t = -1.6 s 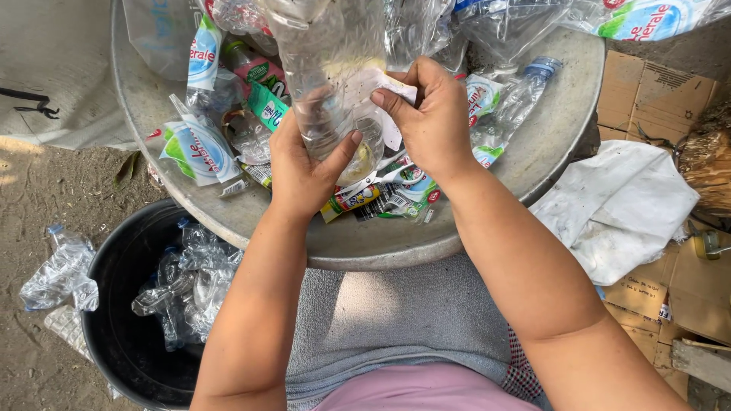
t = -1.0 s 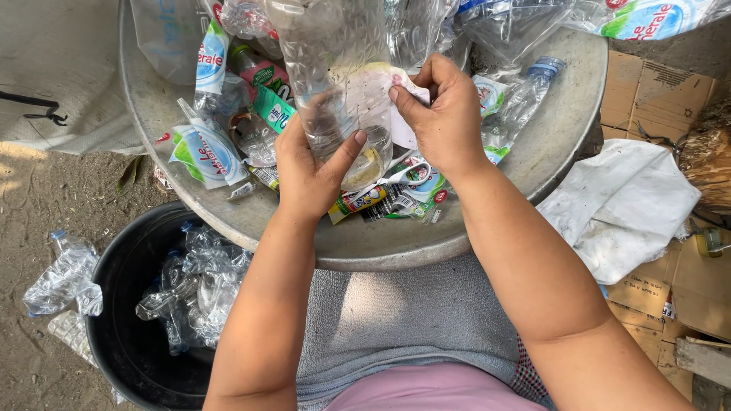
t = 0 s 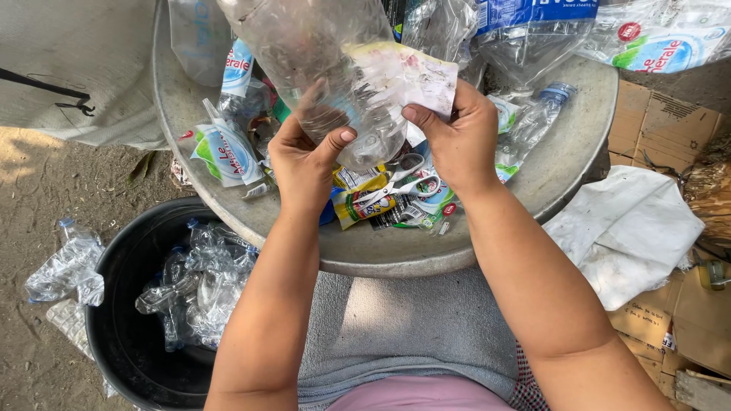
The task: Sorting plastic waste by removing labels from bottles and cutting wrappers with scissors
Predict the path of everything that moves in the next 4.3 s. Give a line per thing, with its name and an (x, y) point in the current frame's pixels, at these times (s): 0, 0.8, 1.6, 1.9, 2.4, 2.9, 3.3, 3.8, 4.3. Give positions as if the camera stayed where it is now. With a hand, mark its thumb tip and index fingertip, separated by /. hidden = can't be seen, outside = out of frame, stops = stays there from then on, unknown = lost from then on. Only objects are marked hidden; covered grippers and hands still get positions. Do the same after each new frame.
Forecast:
clear plastic bottle with yellow cap: (314, 57) (341, 54) (388, 97) (328, 65) (370, 65) (347, 73) (351, 83) (347, 77) (335, 66)
white-backed yellow paper label: (409, 82) (405, 107) (409, 152) (393, 104) (390, 115) (389, 124) (407, 154) (416, 117) (422, 109)
left hand: (356, 134)/(325, 92) (301, 109)/(303, 94) (341, 120)/(364, 136) (317, 112)/(305, 101) (369, 131)/(329, 106) (325, 115)/(328, 111) (324, 123)/(350, 115) (325, 112)/(334, 109) (341, 112)/(313, 101)
right hand: (405, 110)/(415, 93) (384, 124)/(409, 104) (407, 157)/(423, 141) (473, 92)/(468, 77) (416, 112)/(431, 110) (412, 128)/(420, 107) (427, 200)/(397, 123) (381, 144)/(408, 143) (412, 123)/(432, 123)

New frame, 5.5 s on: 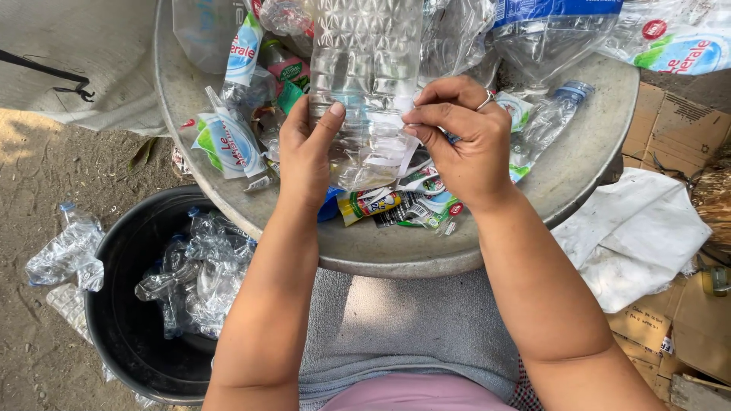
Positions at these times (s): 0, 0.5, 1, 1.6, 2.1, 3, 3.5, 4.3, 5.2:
clear plastic bottle with yellow cap: (365, 69) (363, 67) (346, 57) (368, 64) (359, 62) (391, 73) (392, 72) (358, 71) (338, 81)
left hand: (334, 110)/(338, 104) (337, 112)/(335, 102) (331, 109)/(313, 91) (350, 117)/(326, 99) (341, 114)/(321, 100) (359, 126)/(343, 110) (358, 122)/(341, 106) (335, 108)/(334, 105) (307, 105)/(338, 100)
right hand: (404, 122)/(406, 114) (433, 96)/(438, 88) (420, 117)/(409, 105) (407, 119)/(402, 120) (440, 94)/(437, 90) (405, 126)/(395, 136) (439, 87)/(451, 89) (434, 99)/(454, 90) (422, 112)/(442, 90)

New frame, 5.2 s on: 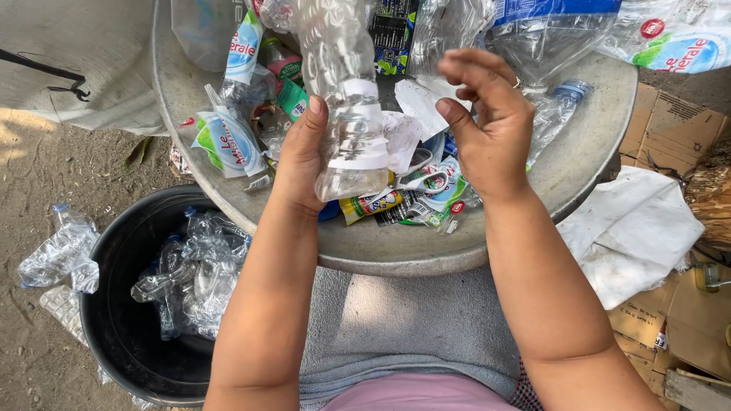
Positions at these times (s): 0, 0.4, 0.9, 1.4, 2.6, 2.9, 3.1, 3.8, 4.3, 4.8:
clear plastic bottle with yellow cap: (343, 80) (382, 111) (412, 102) (394, 118) (373, 107) (364, 125) (363, 126) (387, 130) (388, 134) (280, 131)
left hand: (312, 103)/(343, 98) (350, 152)/(396, 133) (363, 153)/(377, 114) (389, 152)/(382, 124) (343, 111)/(344, 102) (318, 108)/(326, 97) (319, 108)/(326, 95) (390, 165)/(374, 129) (400, 173)/(380, 134) (195, 176)/(210, 150)
right hand: (428, 111)/(448, 88) (395, 145)/(463, 50) (407, 141)/(479, 51) (445, 107)/(468, 72) (472, 83)/(487, 94) (456, 98)/(467, 78) (441, 105)/(451, 88) (425, 123)/(469, 90) (443, 111)/(475, 90) (429, 148)/(439, 82)

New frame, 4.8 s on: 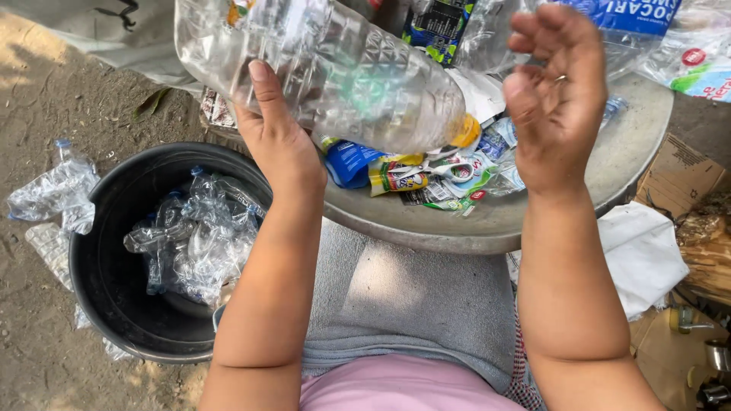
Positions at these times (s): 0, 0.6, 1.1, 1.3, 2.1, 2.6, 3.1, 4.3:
clear plastic bottle with yellow cap: (326, 71) (154, 258) (176, 238) stops
large crumpled clear plastic bottle: (468, 34) (468, 34) (468, 34) (468, 34) hidden hidden hidden outside
black label with lime graphics: (439, 27) (439, 27) (439, 27) (439, 27) (439, 27) (439, 27) hidden outside
left hand: (254, 80)/(266, 63) (33, 268)/(36, 272) (332, 341)/(307, 280) (432, 310)/(432, 291) (455, 188)/(434, 173) (445, 190)/(460, 148) (497, 148)/(515, 129) (428, 12)/(420, 26)
right hand: (505, 91)/(537, 21) (201, 324)/(182, 272) (436, 209)/(445, 161) (509, 166)/(522, 133) (557, 175)/(573, 149) (531, 149)/(547, 131) (555, 153)/(570, 132) (479, 155)/(469, 144)

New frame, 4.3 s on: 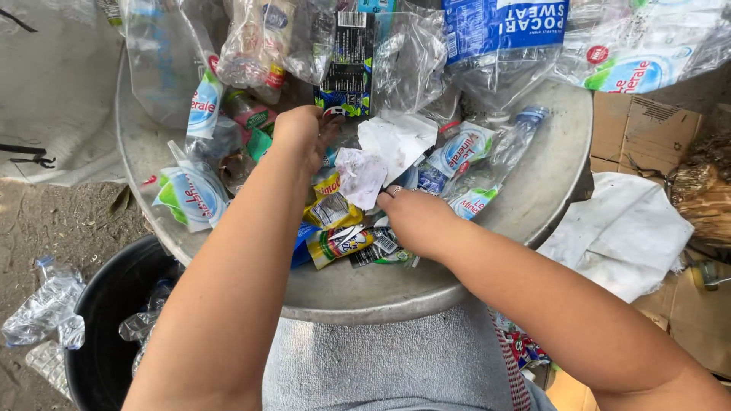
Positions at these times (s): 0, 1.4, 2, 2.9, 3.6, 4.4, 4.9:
white-handled scissors: (365, 228) (452, 151) (402, 200) (418, 180) (419, 177) (424, 184) (426, 177)
large crumpled clear plastic bottle: (371, 63) (281, 83) (295, 134) (314, 142) (318, 146) stops
black label with lime graphics: (347, 66) (280, 85) (280, 120) (305, 131) (307, 136) (311, 142) (316, 136)
left hand: (317, 104)/(318, 112) (261, 143)/(254, 135) (240, 154)/(236, 144) (265, 168)/(263, 147) (265, 169)/(262, 150) (272, 176)/(269, 149) (274, 170)/(271, 145)
right hand: (402, 215)/(391, 206) (421, 171)/(443, 152) (403, 235)/(397, 234) (416, 227)/(417, 216) (420, 223)/(419, 211) (432, 242)/(416, 218) (425, 228)/(425, 215)

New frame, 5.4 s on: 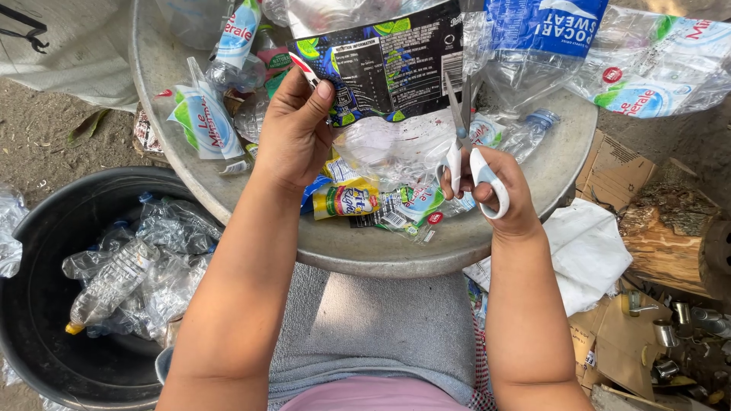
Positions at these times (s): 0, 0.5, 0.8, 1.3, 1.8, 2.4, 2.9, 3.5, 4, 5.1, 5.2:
white-handled scissors: (465, 143) (459, 145) (468, 142) (469, 138) (472, 142) (474, 140) (477, 138) (525, 104) (414, 182) (433, 176) (433, 176)
large crumpled clear plastic bottle: (380, 82) (377, 80) (394, 85) (395, 85) (400, 88) (403, 90) (409, 93) (380, 97) (345, 79) (359, 100) (360, 102)
black label with lime graphics: (383, 66) (379, 65) (394, 73) (395, 73) (400, 85) (403, 90) (405, 100) (377, 69) (284, 50) (400, 78) (454, 63)
left hand: (328, 89)/(328, 60) (324, 85)/(328, 61) (340, 93)/(344, 69) (343, 95)/(346, 71) (350, 101)/(353, 77) (352, 105)/(354, 81) (356, 109)/(360, 82) (333, 92)/(335, 69) (265, 74)/(267, 57) (313, 75)/(318, 68) (302, 72)/(307, 60)
right hand: (481, 195)/(449, 175) (477, 194)/(448, 180) (481, 193)/(456, 177) (469, 185)/(460, 166) (480, 192)/(461, 166) (487, 188)/(465, 167) (485, 185)/(468, 169) (505, 142)/(494, 135) (445, 187)/(437, 173) (459, 75)/(479, 54) (514, 74)/(532, 65)

